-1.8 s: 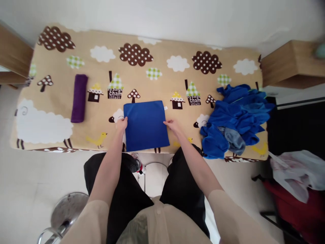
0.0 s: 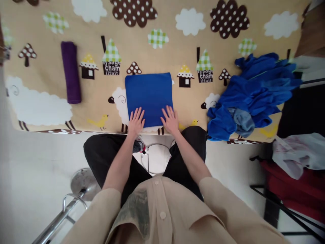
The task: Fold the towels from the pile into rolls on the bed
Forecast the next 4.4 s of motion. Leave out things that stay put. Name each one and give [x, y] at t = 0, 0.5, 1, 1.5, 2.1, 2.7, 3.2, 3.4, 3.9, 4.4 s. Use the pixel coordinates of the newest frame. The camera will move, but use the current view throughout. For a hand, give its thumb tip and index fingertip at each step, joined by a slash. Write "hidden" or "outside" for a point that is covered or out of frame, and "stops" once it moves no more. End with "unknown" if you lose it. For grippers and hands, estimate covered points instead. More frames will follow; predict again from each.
blue towel: [149, 100] [149, 105] [149, 110] [148, 107] [149, 107] [149, 110] [149, 111] stops
left hand: [143, 118]/[142, 109] [131, 129]/[130, 128] [129, 131]/[127, 129] [130, 131]/[129, 125] [131, 127]/[131, 125] [128, 127]/[127, 125] [129, 123]/[129, 122] [128, 125]/[128, 124] [129, 125]/[128, 124] [133, 127]/[135, 124]
right hand: [161, 117]/[162, 109] [171, 124]/[171, 125] [171, 130]/[171, 128] [170, 131]/[169, 127] [171, 128]/[168, 126] [171, 128]/[170, 126] [170, 124]/[171, 124] [170, 126]/[171, 125] stops

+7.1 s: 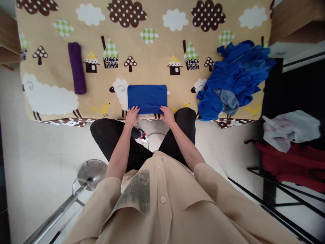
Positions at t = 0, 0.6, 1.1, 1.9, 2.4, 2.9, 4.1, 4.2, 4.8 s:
left hand: [138, 116]/[141, 108] [135, 112]/[140, 105] [134, 115]/[137, 109] [130, 105]/[130, 106] [133, 106]/[132, 104] [139, 114]/[144, 105] [131, 100]/[130, 100] [130, 98]/[128, 100] [139, 101]/[140, 103]
right hand: [161, 114]/[158, 108] [165, 112]/[160, 105] [164, 111]/[162, 107] [166, 104]/[167, 105] [166, 106]/[165, 103] [159, 114]/[154, 106] [166, 100]/[169, 99] [167, 100]/[170, 99] [166, 103]/[164, 98]

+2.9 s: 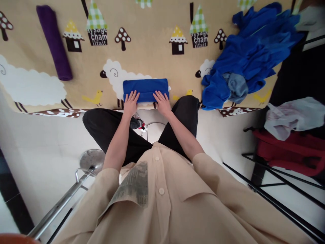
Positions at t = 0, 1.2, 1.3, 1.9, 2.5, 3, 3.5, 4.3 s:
blue towel: [146, 90] [147, 90] [148, 90] [147, 90] [138, 83] [71, 60] [69, 71] [68, 55]
left hand: [136, 104]/[140, 93] [126, 88]/[124, 88] [124, 85]/[123, 87] [135, 89]/[136, 91] [129, 75]/[127, 75] [72, 61]/[65, 52] [64, 67]/[59, 63] [73, 70]/[57, 62]
right hand: [157, 104]/[153, 94] [166, 88]/[169, 86] [167, 88]/[170, 86] [166, 91]/[163, 84] [157, 95]/[157, 90] [100, 86]/[101, 78] [90, 89]/[89, 81] [129, 96]/[129, 85]

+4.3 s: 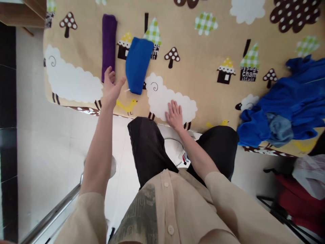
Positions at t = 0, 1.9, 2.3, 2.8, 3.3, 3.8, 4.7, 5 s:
blue towel: [253, 129] [253, 129] [263, 125] [252, 175] [237, 182] [229, 193] [188, 220] [169, 232]
right hand: [165, 111]/[167, 100] [221, 108]/[221, 103] [255, 131]/[253, 125] [238, 205]/[229, 199] [231, 203]/[232, 203] [229, 215]/[229, 208] [217, 177]/[218, 170] [224, 172]/[222, 163]

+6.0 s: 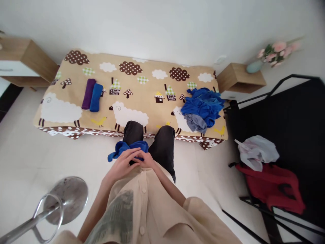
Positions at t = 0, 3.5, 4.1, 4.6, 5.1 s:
blue towel: [129, 149] [94, 160] [131, 103] [140, 112] [139, 83]
right hand: [133, 158]/[137, 157] [164, 136]/[163, 135] [195, 103]/[194, 101] [190, 101]/[190, 101] [187, 80]/[186, 78]

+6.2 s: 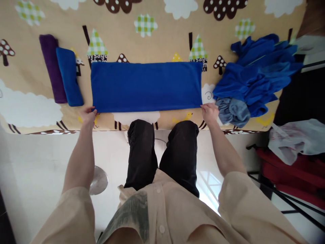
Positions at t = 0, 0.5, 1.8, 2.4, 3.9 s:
left hand: [96, 110]/[94, 107] [123, 109]/[118, 102] [121, 112]/[116, 104] [121, 111]/[115, 103] [104, 92]/[98, 84]
right hand: [202, 108]/[199, 107] [164, 93]/[168, 85] [190, 95]/[194, 85] stops

